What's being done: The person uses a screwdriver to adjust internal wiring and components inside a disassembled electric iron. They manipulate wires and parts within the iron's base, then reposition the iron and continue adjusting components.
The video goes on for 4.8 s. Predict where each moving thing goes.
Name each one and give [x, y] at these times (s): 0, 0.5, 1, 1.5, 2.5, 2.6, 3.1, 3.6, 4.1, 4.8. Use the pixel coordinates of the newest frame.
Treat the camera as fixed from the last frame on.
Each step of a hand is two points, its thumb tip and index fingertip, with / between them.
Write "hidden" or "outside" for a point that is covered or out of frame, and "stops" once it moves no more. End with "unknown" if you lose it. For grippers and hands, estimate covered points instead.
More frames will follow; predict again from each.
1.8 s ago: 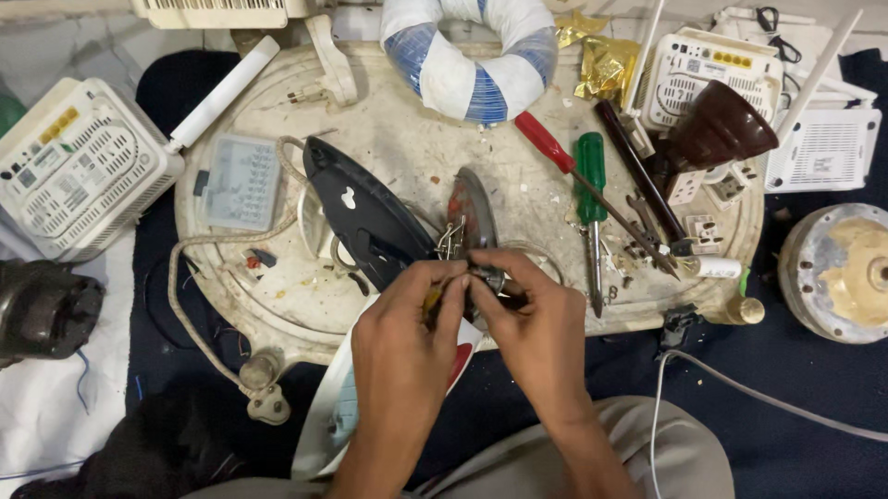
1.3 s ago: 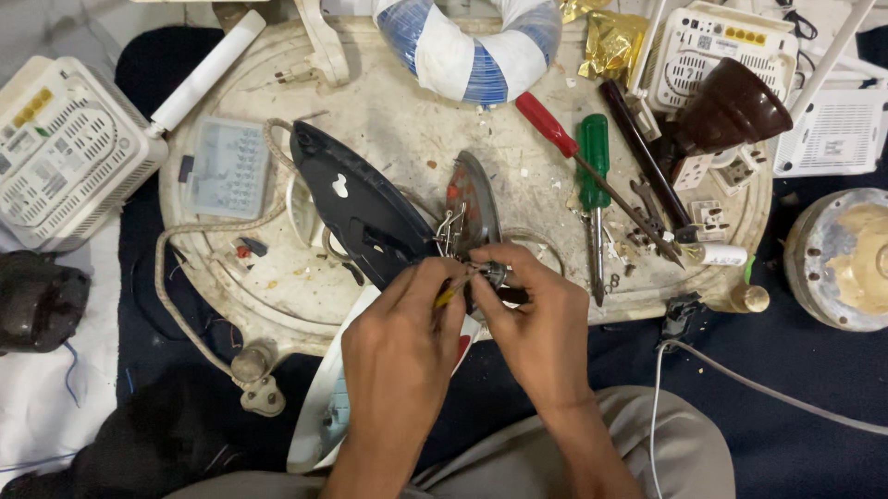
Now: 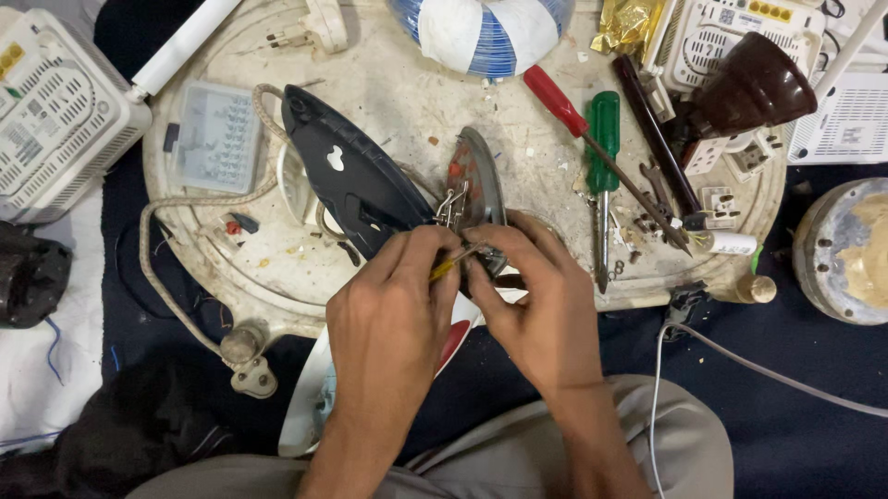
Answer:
left hand: [453, 262]/[445, 244] [442, 259]/[440, 236] [436, 265]/[438, 231] [447, 267]/[450, 241] [445, 267]/[444, 242] [442, 269]/[445, 241] [433, 270]/[445, 241] [429, 263]/[430, 239] [430, 258]/[427, 244] [442, 258]/[435, 249]
right hand: [471, 268]/[476, 229] [463, 261]/[472, 236] [456, 257]/[463, 239] [458, 259]/[468, 240] [457, 261]/[466, 247] [456, 262]/[468, 246] [458, 261]/[468, 242] [459, 259]/[467, 244] stops

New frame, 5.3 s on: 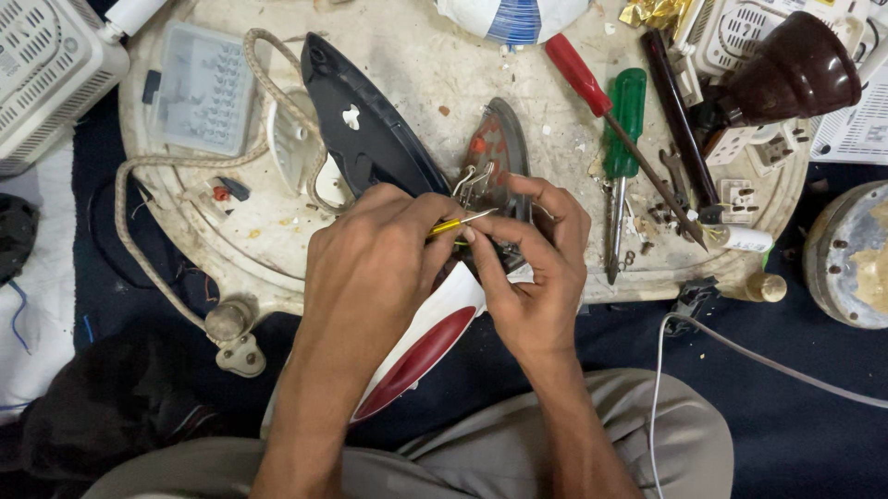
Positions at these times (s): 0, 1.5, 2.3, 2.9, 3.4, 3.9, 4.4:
right hand: [470, 238]/[478, 221] [471, 239]/[481, 221] [474, 244]/[482, 222] [485, 250]/[492, 220] stops

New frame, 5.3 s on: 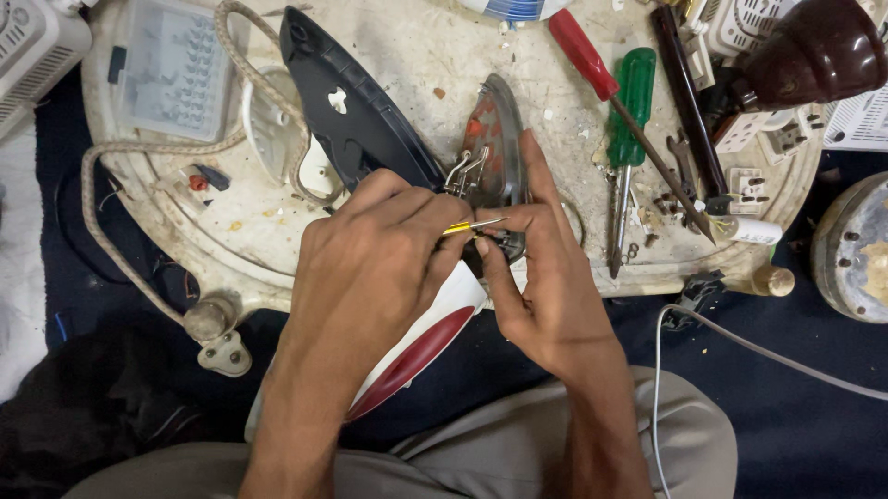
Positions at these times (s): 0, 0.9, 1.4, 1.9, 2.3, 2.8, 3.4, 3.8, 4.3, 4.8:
small yellow screwdriver: [457, 229] [454, 230] [451, 234] [448, 232] [449, 232] [440, 237] [439, 225] [443, 232] [451, 237] [453, 231]
left hand: [468, 236]/[456, 224] [462, 241]/[458, 221] [466, 242]/[460, 222] [465, 234]/[465, 218] [462, 235]/[462, 205] [455, 243]/[455, 208] [468, 233]/[447, 192] [472, 236]/[455, 194] [471, 243]/[466, 222] [463, 243]/[460, 220]

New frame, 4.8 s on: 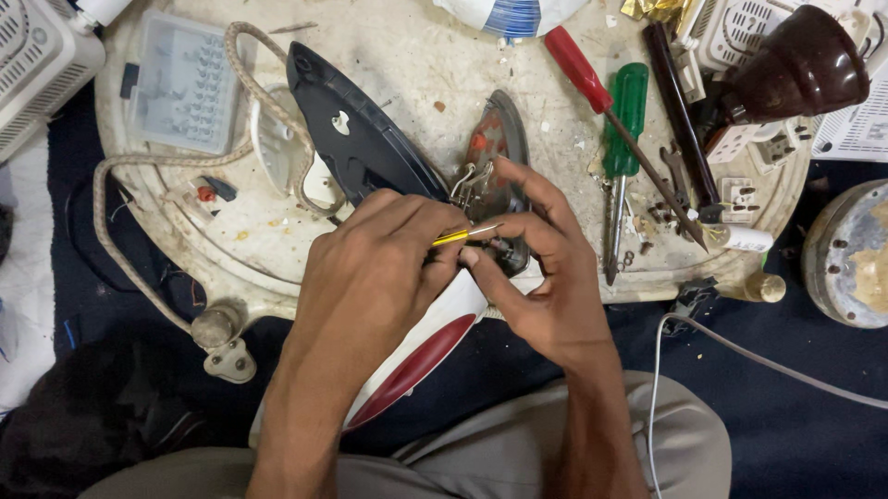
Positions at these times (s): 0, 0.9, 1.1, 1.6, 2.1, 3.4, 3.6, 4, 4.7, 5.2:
small yellow screwdriver: [450, 238] [445, 229] [445, 235] [445, 244] [455, 251] [455, 242] [453, 237] [453, 234] [455, 227] [462, 226]
black plastic iron cover: [358, 134] [357, 136] [356, 136] [356, 139] [360, 141] [354, 149] [354, 148] [354, 152] [358, 156] [362, 159]
white and red iron housing: [408, 353] [404, 352] [404, 354] [406, 355] [410, 356] [398, 347] [399, 344] [398, 345] [395, 345] [383, 343]
left hand: [459, 251]/[455, 228] [454, 248]/[446, 225] [452, 253]/[443, 234] [453, 258]/[457, 226] [458, 261]/[463, 230] [466, 244]/[468, 227] [471, 242]/[468, 230] [476, 240]/[471, 225] [484, 226]/[475, 216] [490, 226]/[477, 210]
right hand: [470, 255]/[480, 236] [469, 256]/[479, 232] [473, 257]/[479, 237] [477, 260]/[482, 246] [489, 267]/[496, 255] [495, 263]/[506, 248] [494, 263]/[505, 248] [497, 261]/[508, 249] [501, 258]/[516, 246] [506, 252]/[522, 243]

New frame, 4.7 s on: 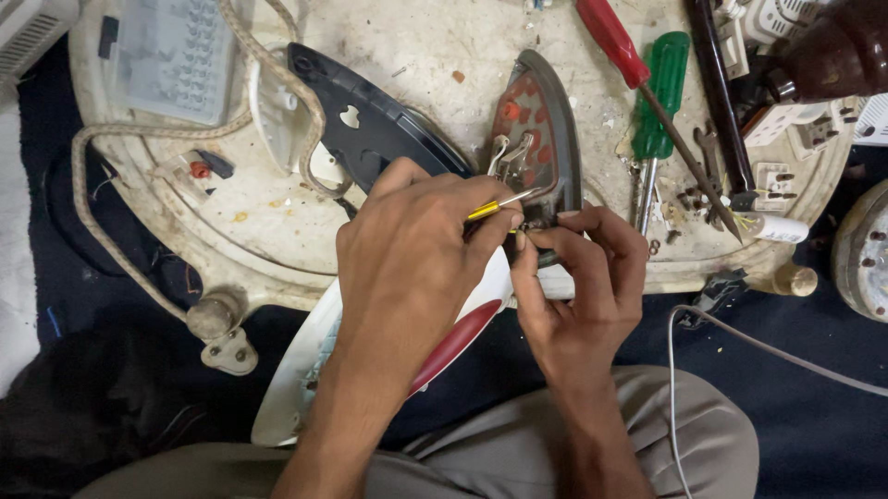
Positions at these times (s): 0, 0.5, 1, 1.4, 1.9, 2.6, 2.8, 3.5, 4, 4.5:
small yellow screwdriver: [483, 211] [490, 210] [488, 208] [485, 206] [486, 209] [481, 211] [481, 211] [454, 192] [451, 199] [490, 212]
metal iron soleplate with wiring: [534, 143] [536, 138] [540, 136] [540, 134] [542, 135] [539, 134] [539, 134] [539, 144] [546, 151] [561, 179]
black plastic iron cover: [376, 129] [379, 132] [380, 132] [383, 136] [387, 136] [384, 136] [385, 136] [394, 134] [398, 139] [429, 140]
white and red iron housing: [416, 340] [402, 338] [411, 336] [415, 334] [418, 335] [414, 335] [414, 335] [444, 335] [447, 346] [463, 359]
left hand: [516, 211]/[504, 199] [522, 211]/[507, 193] [521, 212]/[507, 201] [524, 210]/[515, 197] [522, 209]/[510, 198] [517, 211]/[502, 200] [518, 213]/[506, 205] [493, 190]/[486, 165] [497, 193]/[497, 171] [527, 235]/[518, 208]
right hand: [527, 245]/[545, 232] [532, 238]/[552, 228] [530, 236]/[551, 230] [533, 239]/[558, 225] [533, 237]/[569, 218] [533, 235]/[558, 229] [530, 237]/[554, 229] [523, 244]/[568, 211] [520, 233]/[566, 185] [570, 223]/[611, 170]

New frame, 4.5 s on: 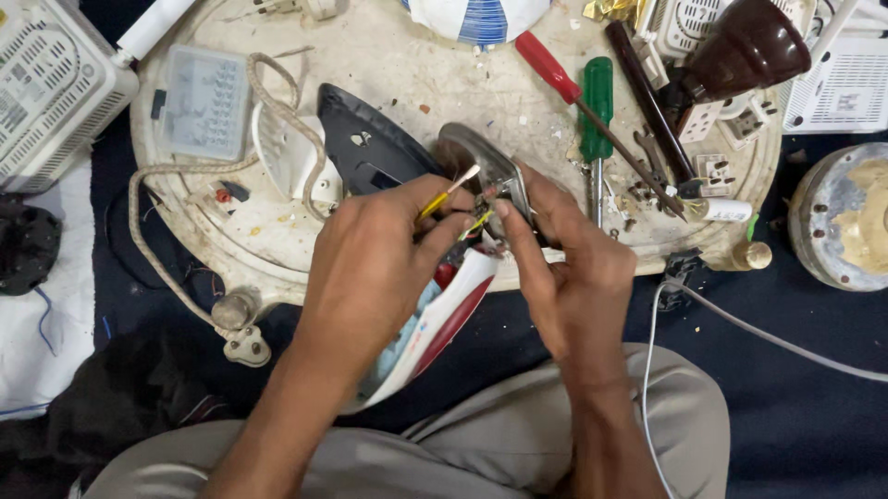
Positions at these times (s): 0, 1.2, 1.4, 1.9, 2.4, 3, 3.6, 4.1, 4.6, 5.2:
small yellow screwdriver: [434, 204] [417, 250] [412, 240] [396, 211] [404, 50] [422, 76] [397, 217] [402, 242] [404, 244] [405, 230]
metal iron soleplate with wiring: [488, 173] [496, 188] [503, 196] [504, 191] [509, 181] [513, 184] [506, 194] [509, 204] [512, 202] [509, 195]
black plastic iron cover: [379, 152] [409, 230] [401, 229] [415, 241] [432, 233] [437, 235] [401, 217] [411, 229] [411, 221] [403, 207]
white and red iron housing: [423, 326] [483, 353] [488, 356] [494, 349] [504, 331] [522, 310] [476, 340] [486, 351] stops
left hand: [463, 218]/[459, 200] [465, 243]/[477, 247] [459, 223]/[465, 234] [434, 198]/[454, 213] [402, 81]/[395, 89] [422, 91]/[403, 77] [453, 218]/[450, 202] [458, 253]/[451, 242] [462, 244]/[454, 226] [459, 236]/[456, 215]
right hand: [501, 208]/[526, 162] [519, 215]/[522, 165] [511, 217]/[516, 170] [498, 213]/[509, 168] [506, 200]/[526, 167] [505, 197]/[518, 176] [498, 203]/[507, 175] [491, 212]/[510, 185] [497, 202]/[500, 190] [502, 201]/[497, 188]

